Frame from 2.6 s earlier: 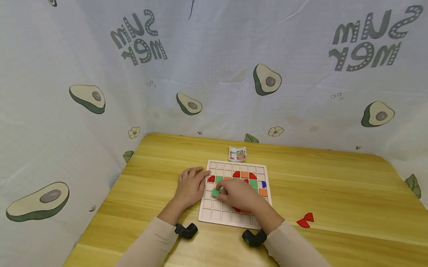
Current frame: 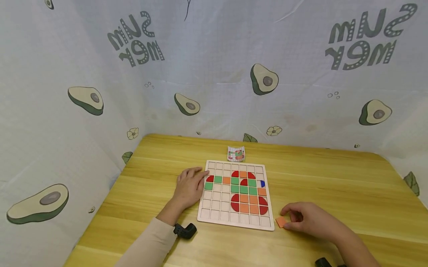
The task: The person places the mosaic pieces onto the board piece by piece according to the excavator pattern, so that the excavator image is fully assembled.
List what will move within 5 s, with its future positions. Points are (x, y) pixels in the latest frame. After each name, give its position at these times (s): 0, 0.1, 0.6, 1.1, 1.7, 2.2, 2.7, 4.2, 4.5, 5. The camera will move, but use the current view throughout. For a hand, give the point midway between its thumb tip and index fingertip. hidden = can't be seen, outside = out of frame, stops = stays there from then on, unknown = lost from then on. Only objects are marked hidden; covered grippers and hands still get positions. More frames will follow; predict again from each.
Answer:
orange square tile: (281, 221) (281, 221) (280, 216) (279, 212) (258, 209) (239, 200) (217, 196) (208, 194) stops
right hand: (290, 224) (291, 226) (290, 223) (289, 219) (270, 216) (250, 206) (228, 200) (242, 196) (261, 198) (294, 202)

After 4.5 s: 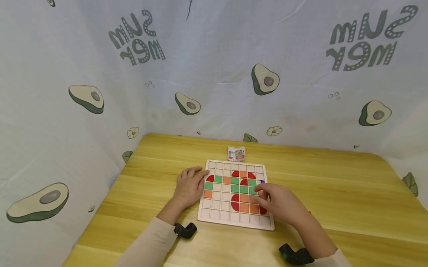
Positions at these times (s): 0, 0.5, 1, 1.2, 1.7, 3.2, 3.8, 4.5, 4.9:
red quarter-circle tile: (302, 222) (302, 222) (301, 222) (297, 217) (293, 214) (220, 206) (206, 201) stops
right hand: (261, 198) (294, 202) (310, 222) (308, 222) (304, 220) (230, 212) (215, 206) (222, 203) (241, 206)

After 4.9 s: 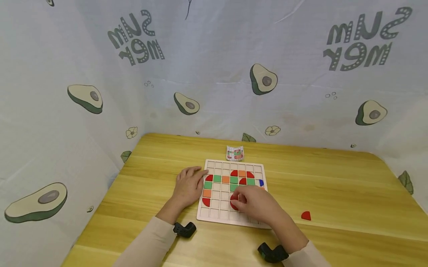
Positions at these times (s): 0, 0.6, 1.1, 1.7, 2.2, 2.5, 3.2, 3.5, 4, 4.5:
red quarter-circle tile: (306, 216) (306, 216) (306, 216) (303, 210) (296, 211) (296, 211) (288, 210) (271, 212) (245, 209) (216, 203)
right hand: (240, 205) (275, 205) (306, 209) (313, 217) (308, 219) (302, 216) (293, 217) (277, 218) (251, 214) (224, 208)

